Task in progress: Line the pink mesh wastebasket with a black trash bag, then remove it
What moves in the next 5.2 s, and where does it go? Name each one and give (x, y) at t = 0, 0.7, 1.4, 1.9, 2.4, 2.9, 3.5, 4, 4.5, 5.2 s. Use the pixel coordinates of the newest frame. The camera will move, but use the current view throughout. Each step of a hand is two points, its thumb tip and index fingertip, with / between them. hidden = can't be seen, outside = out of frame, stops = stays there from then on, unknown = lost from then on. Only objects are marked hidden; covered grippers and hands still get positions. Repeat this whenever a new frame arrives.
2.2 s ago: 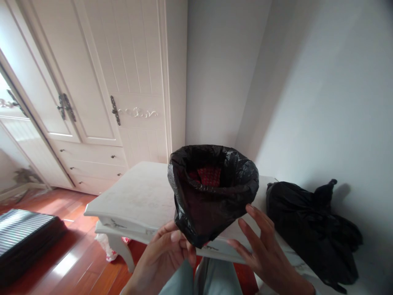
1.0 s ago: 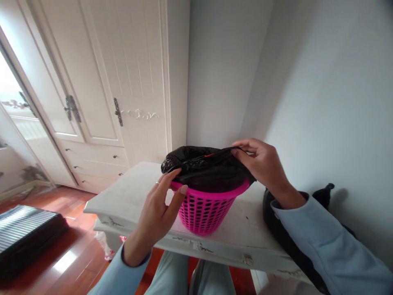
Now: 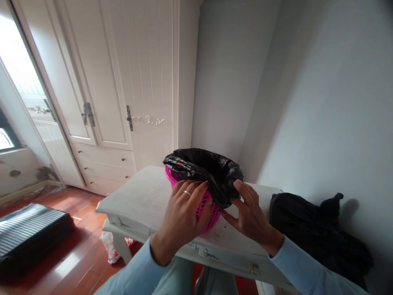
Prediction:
black trash bag: (204, 170) (204, 172) (208, 169) (208, 174) (200, 182) (206, 176) (209, 176) (209, 175) (211, 171) (203, 168)
left hand: (207, 199)/(212, 186) (200, 187)/(201, 183) (184, 177)/(192, 185) (179, 172)/(184, 183) (180, 181)/(189, 188) (177, 182)/(183, 186) (225, 213)/(229, 197) (194, 197)/(201, 187) (190, 192)/(197, 191) (171, 180)/(179, 176)
right hand: (223, 208)/(226, 200) (216, 210)/(217, 206) (230, 152)/(228, 156) (236, 195)/(231, 161) (194, 165)/(198, 170) (201, 148)/(205, 152) (250, 195)/(249, 168) (225, 217)/(234, 203) (250, 192)/(244, 187) (222, 175)/(211, 162)

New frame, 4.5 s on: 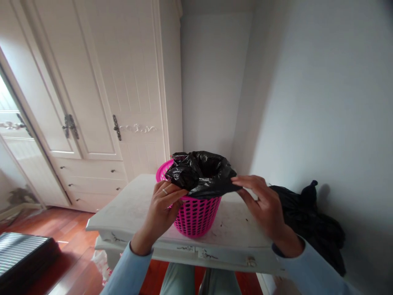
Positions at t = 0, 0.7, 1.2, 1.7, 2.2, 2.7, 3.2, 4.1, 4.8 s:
black trash bag: (201, 174) (194, 172) (195, 173) (194, 169) (208, 164) (209, 156) (215, 121) (97, 156) (80, 164)
left hand: (183, 196)/(190, 194) (164, 187)/(172, 182) (180, 197)/(179, 191) (185, 187)/(187, 185) (174, 183)/(175, 189) (174, 179)/(176, 184) (183, 179)/(186, 175) (93, 204)/(127, 187) (25, 199)/(6, 181)
right hand: (238, 189)/(232, 186) (211, 177)/(201, 166) (217, 207)/(218, 195) (221, 188)/(216, 188) (244, 144)/(238, 141) (227, 118)/(228, 121) (226, 54)/(226, 55) outside/(49, 91) (11, 97)/(31, 90)

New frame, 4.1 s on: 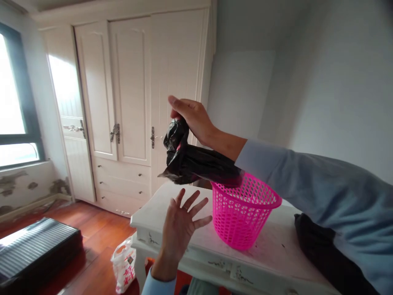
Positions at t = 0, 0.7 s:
black trash bag: (193, 161) (187, 166)
left hand: (173, 197)/(188, 189) (140, 186)/(135, 171)
right hand: (166, 92)/(173, 117) (196, 127)/(196, 123)

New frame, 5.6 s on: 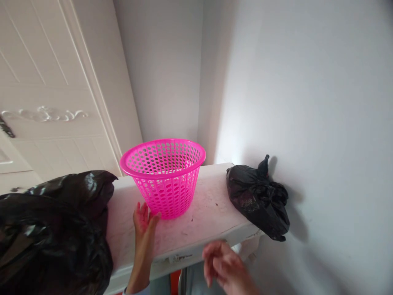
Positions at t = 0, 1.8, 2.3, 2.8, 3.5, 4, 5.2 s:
black trash bag: (259, 197) (256, 195) (255, 197) (255, 201) (286, 167) (261, 72) (180, 153)
left hand: (158, 209)/(139, 201) (149, 218)/(152, 210) unknown

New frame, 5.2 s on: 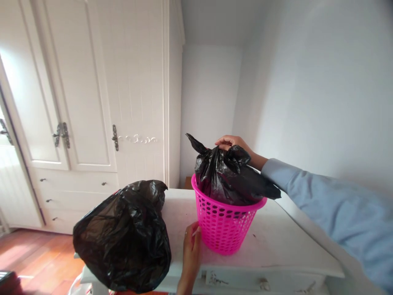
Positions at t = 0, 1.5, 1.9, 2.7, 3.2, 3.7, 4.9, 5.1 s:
black trash bag: (230, 176) hidden (227, 190) (231, 189) (231, 189) (230, 188) (232, 192) (233, 191)
left hand: (198, 228)/(201, 224) (201, 228)/(202, 224) (190, 221)/(191, 218) (217, 174)/(220, 174) (213, 177)/(216, 176) (200, 181)/(202, 179) (156, 211)/(145, 209) unknown

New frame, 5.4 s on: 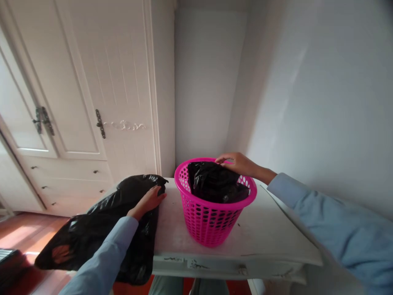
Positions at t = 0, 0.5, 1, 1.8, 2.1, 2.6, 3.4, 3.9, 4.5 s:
black trash bag: (111, 225) (122, 222) stops
black trash bag: (216, 182) (217, 182) (209, 170) (213, 181) (213, 177) (208, 166) (206, 185) (211, 195) (213, 199)
left hand: (164, 192)/(164, 187) (212, 160)/(210, 159) (174, 159)/(171, 162) (202, 169)/(214, 160) (199, 161)/(197, 162) (200, 139)/(196, 139) (211, 239)/(212, 226) (187, 245)/(192, 216) (185, 241)/(188, 224)
right hand: (221, 165)/(215, 164) (222, 158)/(216, 157) (250, 157)/(251, 153) (234, 178)/(216, 165) (232, 174)/(224, 163) (234, 203)/(237, 212) (240, 175)/(221, 171) (261, 209)/(250, 214) (264, 211)/(251, 214)

